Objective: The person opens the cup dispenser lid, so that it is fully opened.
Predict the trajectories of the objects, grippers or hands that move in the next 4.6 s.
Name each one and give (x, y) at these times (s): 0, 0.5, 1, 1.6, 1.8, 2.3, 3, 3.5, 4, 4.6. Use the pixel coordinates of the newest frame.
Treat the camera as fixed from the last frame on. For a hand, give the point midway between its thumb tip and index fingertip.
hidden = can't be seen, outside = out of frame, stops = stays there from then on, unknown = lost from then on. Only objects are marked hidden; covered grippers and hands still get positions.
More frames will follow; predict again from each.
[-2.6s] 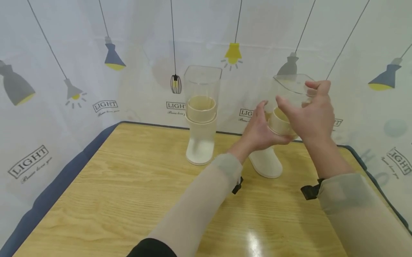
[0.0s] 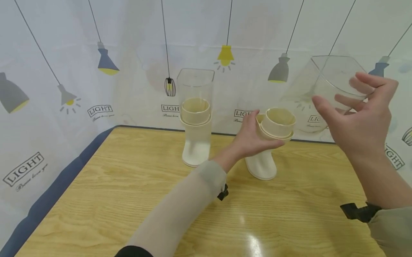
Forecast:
clear plastic dispenser lid: (332, 94) (356, 120) (348, 142) (336, 152) (332, 153) (327, 149) (320, 146) stops
right hand: (330, 89) (362, 112) (353, 131) (340, 139) (337, 140) (331, 138) (323, 135) (337, 126) (312, 121) (258, 124)

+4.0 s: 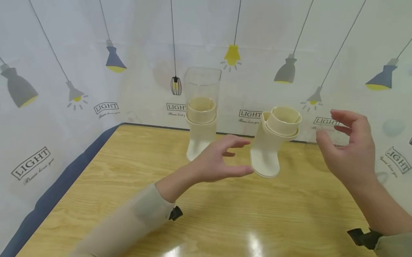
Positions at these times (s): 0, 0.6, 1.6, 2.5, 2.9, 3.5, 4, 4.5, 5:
left hand: (248, 154) (207, 152) (186, 110) (198, 106) (198, 111) (200, 116) (201, 118) stops
right hand: (320, 122) (265, 124) (218, 90) (200, 91) (201, 91) (204, 93) (207, 95) (205, 92) (205, 91)

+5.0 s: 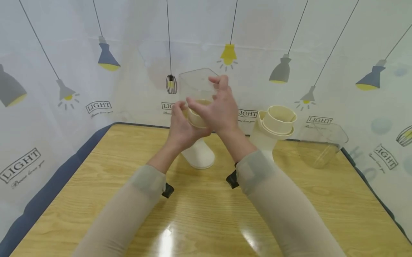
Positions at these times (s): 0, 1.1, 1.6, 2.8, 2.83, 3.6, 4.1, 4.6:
clear plastic dispenser lid: (198, 96) (196, 91) (202, 92) (254, 90) (258, 92) (301, 147) (316, 171) (338, 177)
right hand: (202, 91) (197, 87) (203, 85) (259, 85) (262, 87) (299, 145) (318, 161) (341, 163)

